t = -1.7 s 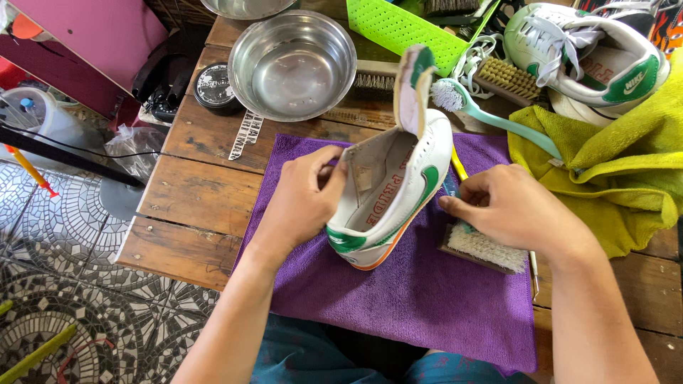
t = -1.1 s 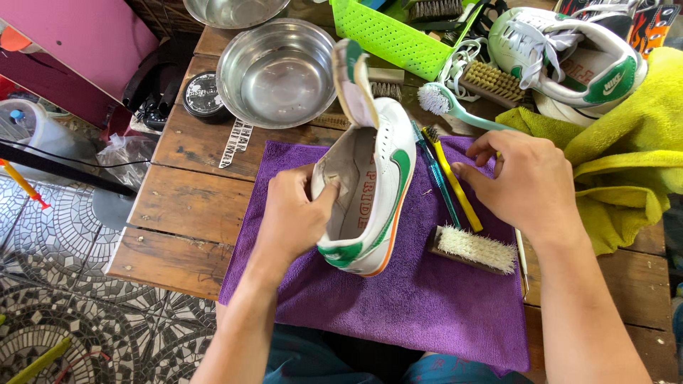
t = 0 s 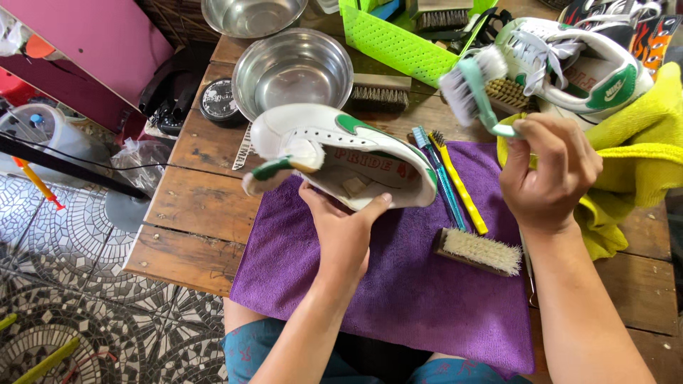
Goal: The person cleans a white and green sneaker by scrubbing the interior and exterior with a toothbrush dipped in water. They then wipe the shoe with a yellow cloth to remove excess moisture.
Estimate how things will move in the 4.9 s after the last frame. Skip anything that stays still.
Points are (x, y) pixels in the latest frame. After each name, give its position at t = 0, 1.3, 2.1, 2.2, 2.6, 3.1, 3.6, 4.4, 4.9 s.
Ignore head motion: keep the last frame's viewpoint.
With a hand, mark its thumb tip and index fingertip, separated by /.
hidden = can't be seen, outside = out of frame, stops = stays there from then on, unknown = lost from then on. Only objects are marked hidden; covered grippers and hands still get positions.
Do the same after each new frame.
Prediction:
white and green sneaker without laces: (344, 155) (351, 174) (353, 162) (353, 162) (351, 168) (348, 184) (335, 188) (365, 153) (365, 153)
mint green long-handled brush: (493, 119) (652, 168) (445, 116) (431, 115) (360, 88) (349, 92) (381, 84) (452, 103) (450, 102)
yellow cloth: (624, 160) (562, 183) (575, 177) stops
left hand: (388, 196)/(331, 172) (381, 209)/(348, 196) (297, 200)/(222, 174) (305, 191)/(227, 148) (318, 174)/(287, 169) (310, 197)/(291, 193) (314, 236)/(279, 164) (426, 85)/(389, 103) (391, 68)/(386, 90)
right hand: (515, 126)/(520, 126) (645, 167)/(619, 157) (473, 136)/(464, 158) (468, 133)/(462, 147) (373, 84)/(375, 78) (359, 88)/(371, 86) (406, 83)/(409, 80) (481, 132)/(472, 135) (483, 130)/(477, 163)

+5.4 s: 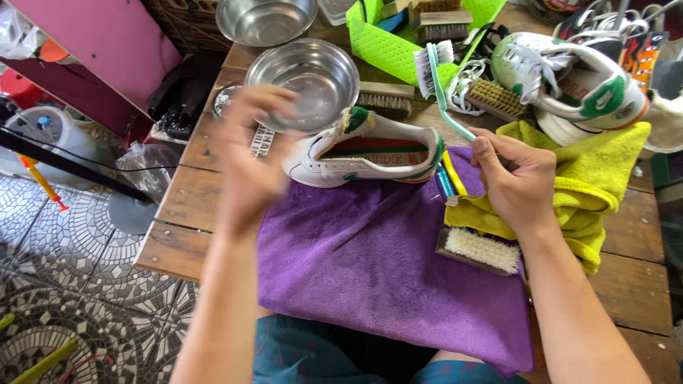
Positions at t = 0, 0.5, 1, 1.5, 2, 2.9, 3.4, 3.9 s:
white and green sneaker without laces: (365, 153) (361, 153) (345, 154) (353, 151) (351, 156) (358, 179) (358, 190) (319, 179)
mint green long-handled brush: (446, 113) (394, 95) (352, 98) (351, 98) (353, 100) (390, 106) (456, 159) (459, 184)
left hand: (299, 124)/(292, 119) (351, 168)/(344, 159) (266, 151)/(242, 131) (297, 178)/(308, 131) (308, 165)/(302, 147) (321, 201)/(320, 193) (324, 220)/(322, 204) (290, 218)/(278, 206)
right hand: (476, 138)/(467, 147) (415, 103)/(414, 99) (363, 94)/(363, 87) (361, 93)/(362, 84) (361, 98)/(359, 90) (407, 103)/(404, 103) (492, 170)/(489, 185) (484, 194)/(488, 188)

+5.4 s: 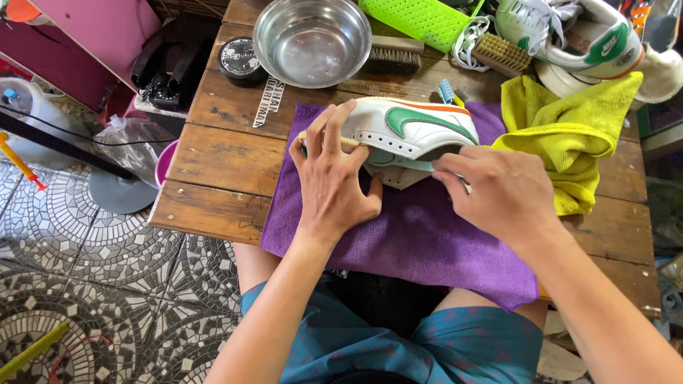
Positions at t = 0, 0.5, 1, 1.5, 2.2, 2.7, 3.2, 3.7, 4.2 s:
mint green long-handled brush: (416, 165) (447, 162) (417, 168) (442, 174) (402, 168) (410, 174) (443, 188) (415, 175) (423, 176)
left hand: (374, 184)/(364, 165) (369, 177)/(368, 159) stops
right hand: (440, 172)/(443, 172) (482, 164)/(477, 159) (442, 174)/(444, 174) (469, 180)/(460, 173) (425, 172)/(436, 175) (433, 182)/(430, 182) (468, 201)/(464, 192) (436, 185)/(428, 182) (441, 185)/(437, 178)

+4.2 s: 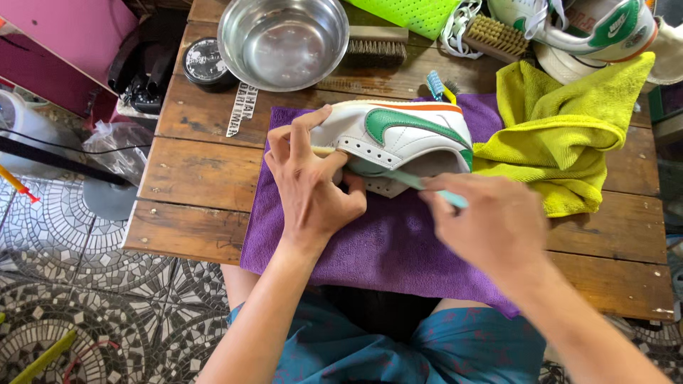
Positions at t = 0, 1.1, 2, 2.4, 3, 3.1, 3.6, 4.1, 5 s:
mint green long-handled brush: (411, 181) (401, 185) (427, 196) (406, 180) (440, 175) (434, 171) (401, 170) (446, 151) (405, 176)
left hand: (346, 184)/(335, 184) (347, 187)/(342, 179) (349, 188)/(343, 179) (347, 186)/(342, 178) (345, 188)/(346, 170) (345, 189)/(346, 170) (348, 181)/(342, 170) (350, 168)/(343, 161) (345, 174)/(340, 173)
right hand: (431, 191)/(426, 182) (421, 199)/(414, 191) (456, 205)/(445, 198) (430, 195)/(429, 187) (483, 192)/(461, 184) (465, 187)/(450, 179) (425, 186)/(416, 174) (474, 159)/(478, 151) (428, 188)/(424, 181)

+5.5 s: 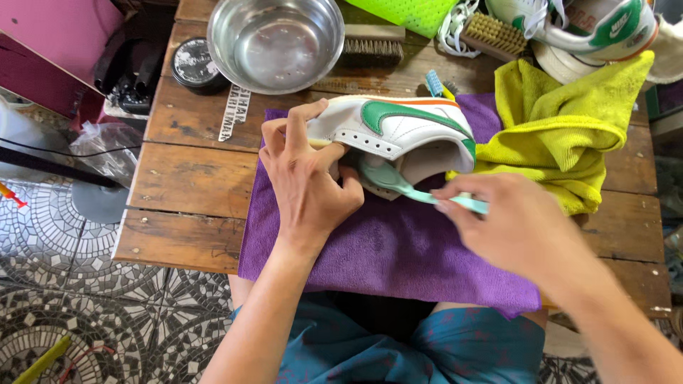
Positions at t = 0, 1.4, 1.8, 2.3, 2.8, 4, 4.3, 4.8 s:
mint green long-handled brush: (422, 196) (419, 164) (426, 157) (402, 156) (429, 179) (438, 196) (420, 190) (434, 195)
left hand: (341, 179)/(342, 171) (335, 178)/(337, 161) (335, 173)/(336, 162) (330, 170)/(341, 156) (330, 179)/(344, 160) (330, 189)/(336, 178) stops
right hand: (443, 203)/(437, 199) (449, 169)/(434, 166) (453, 160)/(440, 158) (425, 166)/(420, 156) (455, 189)/(445, 178) (456, 206)/(447, 197) (445, 201)/(438, 192) (453, 206)/(446, 196)

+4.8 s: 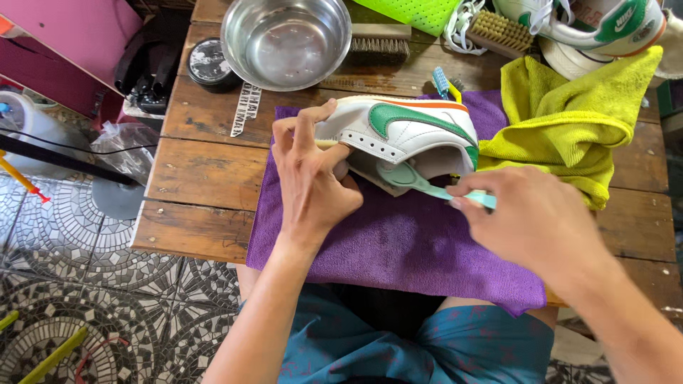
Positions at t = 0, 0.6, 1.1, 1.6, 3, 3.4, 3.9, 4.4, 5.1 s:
white and green sneaker without laces: (397, 139) (396, 135) (395, 142) (391, 139) (387, 144) (389, 144) (389, 143) (393, 153) (384, 123)
mint green long-handled brush: (438, 192) (539, 188) (371, 50) (342, 56) (377, 55) (393, 60) (421, 77) (443, 85) (516, 67)
wooden block brush with white bristles: (482, 200) (482, 200) (482, 200) (482, 200) (482, 200) (482, 200) (482, 200) (495, 209) (489, 232)
left hand: (337, 179)/(342, 172) (353, 179)/(349, 164) (360, 179)/(360, 154) (356, 183)/(357, 157) (353, 176)/(355, 161) (354, 174)/(353, 159) (354, 179)/(352, 165) (351, 181)/(351, 180) (349, 162)/(343, 144)
right hand: (457, 203)/(450, 194) (585, 201)/(554, 183) (392, 61)/(377, 46) (366, 55)/(349, 51) (407, 55)/(390, 46) (421, 60)/(404, 49) (458, 76)/(435, 73) (468, 91)/(456, 76) (531, 72)/(528, 58)

